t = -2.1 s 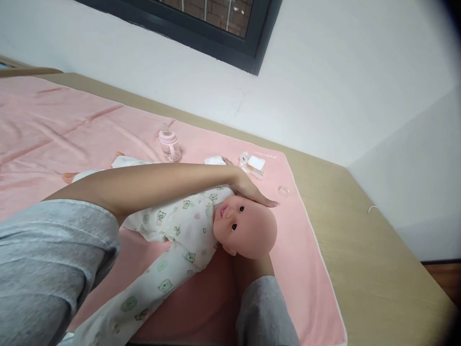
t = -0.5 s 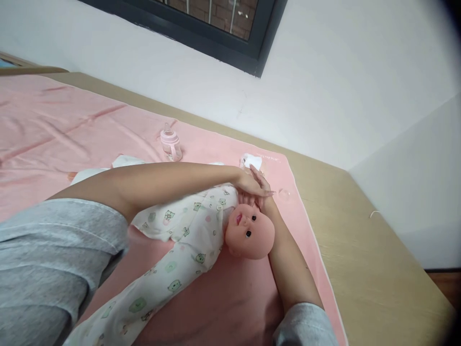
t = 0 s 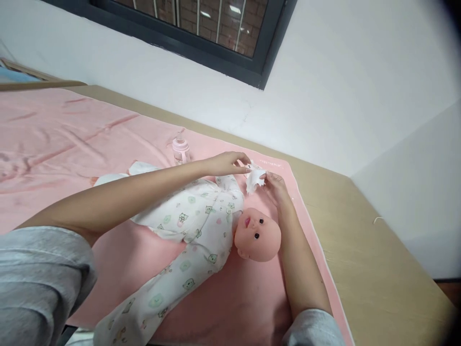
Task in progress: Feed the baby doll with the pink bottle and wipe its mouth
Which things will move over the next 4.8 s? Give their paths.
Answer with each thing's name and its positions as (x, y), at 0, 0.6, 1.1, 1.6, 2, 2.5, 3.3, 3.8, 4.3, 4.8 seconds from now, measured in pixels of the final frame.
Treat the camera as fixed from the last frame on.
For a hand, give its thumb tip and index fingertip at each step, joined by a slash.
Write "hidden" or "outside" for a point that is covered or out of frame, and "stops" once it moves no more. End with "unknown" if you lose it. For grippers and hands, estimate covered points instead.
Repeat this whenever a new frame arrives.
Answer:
white wipe: (255, 178) (254, 191) (245, 191) (241, 221) (240, 223) (240, 225) (241, 220) (241, 218) (245, 215) (248, 212)
left hand: (254, 171)/(252, 166) (247, 199)/(245, 196) (243, 192)/(243, 188) (241, 221)/(234, 220) (240, 222)/(232, 221) (238, 222)/(230, 221) (236, 216)/(230, 214) (236, 214)/(232, 212) (239, 212)/(240, 218) (242, 210)/(243, 216)
right hand: (266, 174)/(261, 179) (269, 184)/(267, 194) (257, 186)/(250, 189) (264, 183)/(262, 183) (259, 188)/(257, 187) stops

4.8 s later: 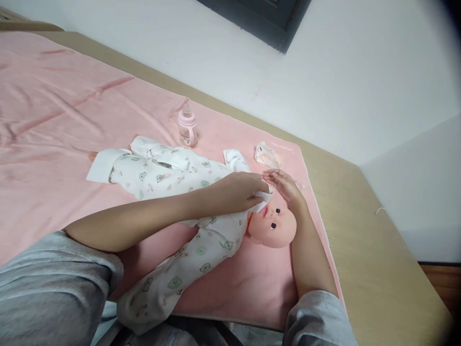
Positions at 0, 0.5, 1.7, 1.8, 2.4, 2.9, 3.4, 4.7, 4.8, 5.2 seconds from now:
white wipe: (262, 200) (264, 207) (261, 209) (260, 209) (261, 202) (255, 213) (256, 215) (256, 206) stops
left hand: (259, 198)/(259, 204) (258, 203)/(255, 214) unknown

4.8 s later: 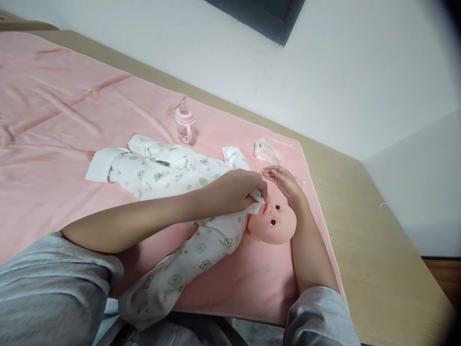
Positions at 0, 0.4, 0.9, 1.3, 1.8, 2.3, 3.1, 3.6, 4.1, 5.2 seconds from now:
white wipe: (255, 202) (256, 199) (259, 197) (261, 202) (262, 207) (263, 204) (254, 209) (255, 211) (255, 212) (254, 205)
left hand: (247, 197)/(261, 204) (248, 197)/(264, 202) (249, 196)/(266, 196) (252, 197)/(269, 200) (255, 204)/(270, 207) (256, 200)/(268, 203) (253, 203)/(266, 210) (250, 206)/(261, 212) (251, 207)/(260, 213) (250, 200)/(260, 206)

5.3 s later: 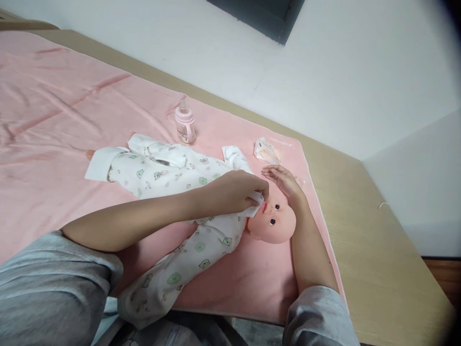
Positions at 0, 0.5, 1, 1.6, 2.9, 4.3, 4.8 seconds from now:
white wipe: (254, 204) (257, 200) (259, 197) (261, 197) (263, 205) (239, 154) (237, 148)
left hand: (250, 199)/(260, 205) (251, 196)/(265, 200) (254, 196)/(266, 197) (253, 195)/(268, 199) (256, 203)/(270, 206) (241, 110)/(248, 126) (235, 104)/(242, 116)
right hand: (271, 170)/(268, 169) (272, 170)/(268, 168) (271, 170)/(268, 168) (271, 170)/(268, 168) (271, 170)/(268, 168) (242, 157)/(244, 143) (242, 144)/(240, 136)

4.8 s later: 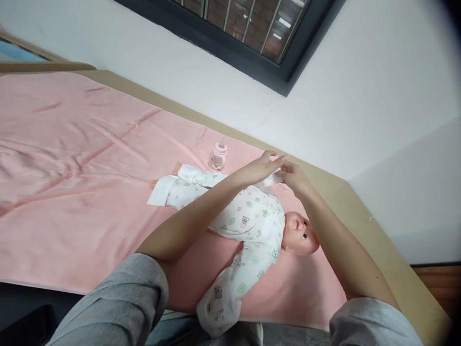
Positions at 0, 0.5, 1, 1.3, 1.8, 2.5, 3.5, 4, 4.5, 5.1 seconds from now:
white wipe: (274, 177) (283, 184) (286, 172) stops
pink baby bottle: (218, 155) (218, 155) (218, 155) (218, 155) (219, 154) (217, 155) (262, 151) (294, 178) (295, 184) (296, 188)
clear bottle cap: hidden (306, 200) (306, 200) (306, 200) (308, 195) (308, 200) (322, 193) (355, 179) (334, 178) (334, 179)
left hand: (290, 154)/(279, 155) (246, 121)/(243, 119) (225, 122)/(220, 120) (225, 133)/(217, 128) (218, 160)/(219, 137) (219, 162)/(219, 141) (262, 159)/(267, 139) (289, 188)/(306, 159) (293, 195)/(308, 167) (297, 199)/(310, 175)
right hand: (275, 173)/(271, 167) (286, 184)/(287, 180) (295, 175)/(289, 168) (299, 179)/(295, 173) (303, 195)/(308, 190) (300, 201)/(318, 198) (310, 194)/(325, 194) (331, 188)/(358, 167) (321, 192)/(331, 166) (320, 192)/(327, 168)

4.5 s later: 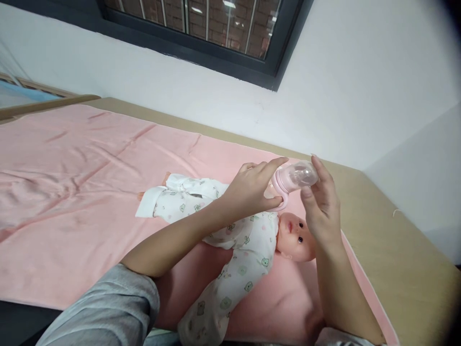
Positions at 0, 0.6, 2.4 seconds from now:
pink baby bottle: (279, 184) (282, 187) (320, 194)
clear bottle cap: (303, 174) (304, 174) (333, 185)
left hand: (277, 196)/(289, 163) (280, 200)/(292, 171) outside
right hand: (302, 190)/(312, 159) (301, 190)/(309, 161) (321, 193)/(339, 187)

